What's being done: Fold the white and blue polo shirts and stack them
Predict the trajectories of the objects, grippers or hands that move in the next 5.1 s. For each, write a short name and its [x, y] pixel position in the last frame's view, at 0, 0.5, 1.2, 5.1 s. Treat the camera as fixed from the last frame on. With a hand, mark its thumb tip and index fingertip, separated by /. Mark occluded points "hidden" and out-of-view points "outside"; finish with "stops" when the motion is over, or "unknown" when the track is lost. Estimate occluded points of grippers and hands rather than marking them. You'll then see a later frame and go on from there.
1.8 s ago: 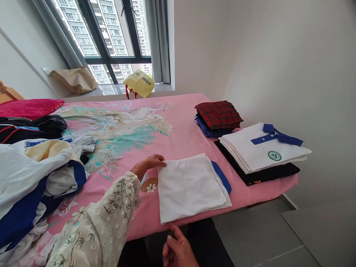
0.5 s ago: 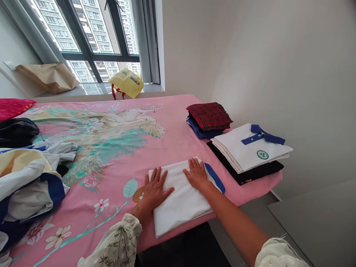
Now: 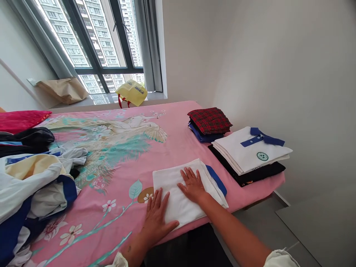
white polo shirt with blue collar: [186, 193] [186, 193] [185, 194] [201, 176]
left hand: [173, 216]/[167, 193] [163, 190]/[162, 188] [161, 178]/[163, 177] [191, 177]/[187, 162]
right hand: [179, 182]/[181, 170] [181, 178]/[182, 169] [188, 187]/[186, 178] [188, 163]/[188, 155]

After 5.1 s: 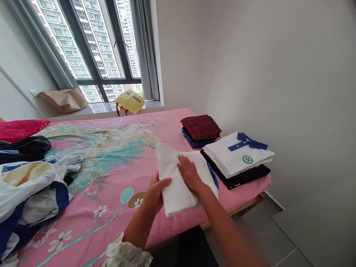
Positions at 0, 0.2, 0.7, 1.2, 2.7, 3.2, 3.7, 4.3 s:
white polo shirt with blue collar: [186, 180] [174, 192] [174, 192] [174, 195] [143, 184] [140, 210] [137, 211] [137, 211]
left hand: [174, 180]/[173, 167] [139, 205]/[134, 198] [164, 211]/[163, 194] [147, 217]/[150, 210] unknown
right hand: [177, 169]/[178, 161] [169, 188]/[170, 179] [190, 228]/[185, 224] [141, 207]/[149, 192] [161, 173]/[157, 157] [168, 192]/[168, 185] [166, 189]/[167, 191] [165, 196]/[166, 192]

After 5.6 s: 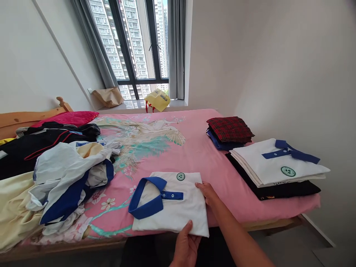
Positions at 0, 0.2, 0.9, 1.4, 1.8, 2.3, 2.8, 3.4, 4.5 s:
white polo shirt with blue collar: [170, 202] [183, 213] [180, 243] [173, 249] [167, 190] [177, 192] [178, 197] stops
left hand: [192, 220]/[189, 214] [193, 245]/[191, 235] outside/[171, 256] unknown
right hand: [194, 184]/[194, 183] [210, 205]/[209, 203] [219, 260]/[208, 254] [201, 253]/[189, 235] [196, 183]/[188, 170] [199, 189]/[199, 184] [203, 208]/[203, 201] [196, 179]/[199, 184] [199, 181]/[200, 186]

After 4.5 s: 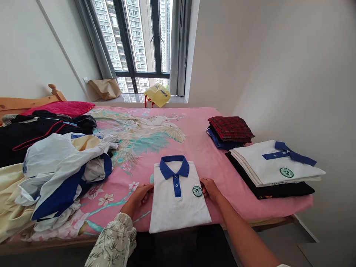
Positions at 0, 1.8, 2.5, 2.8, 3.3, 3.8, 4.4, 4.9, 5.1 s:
left hand: [155, 183]/[151, 190] [156, 196]/[149, 203] [156, 201]/[150, 208] [155, 205]/[149, 215] [155, 211]/[147, 220] [154, 220]/[150, 226] [151, 234]/[154, 232] [153, 232]/[155, 229] [152, 229]/[154, 231]
right hand: [200, 179]/[200, 184] [202, 189]/[202, 196] [203, 196]/[206, 202] [204, 200]/[207, 207] [206, 203]/[209, 209] [207, 209]/[210, 215] [209, 221]/[209, 221] stops

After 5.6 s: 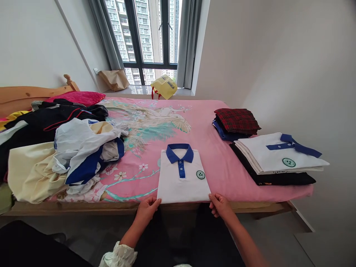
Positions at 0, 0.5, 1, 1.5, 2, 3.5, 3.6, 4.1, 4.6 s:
left hand: [162, 198]/[159, 205] [176, 190]/[177, 178] [173, 174]/[170, 164] [166, 161]/[164, 154] [164, 157]/[162, 152] [165, 205]/[171, 188] [162, 202]/[173, 189] [168, 220]/[165, 214] [177, 199]/[178, 199]
right hand: [209, 194]/[210, 201] [188, 195]/[187, 180] [195, 174]/[196, 164] [193, 163]/[195, 156] [196, 156]/[195, 150] [209, 206]/[201, 188] [206, 203]/[195, 188] [212, 211]/[209, 209] [193, 197]/[189, 198]

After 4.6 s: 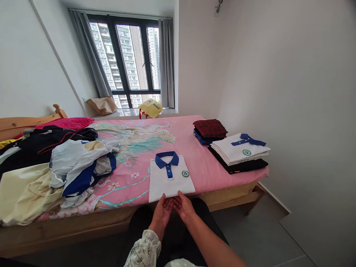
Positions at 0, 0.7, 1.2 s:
left hand: [166, 194]/[167, 195] [152, 193]/[152, 192] [174, 193]/[173, 190]
right hand: [179, 190]/[177, 193] [189, 183]/[189, 187] [190, 185]/[190, 186]

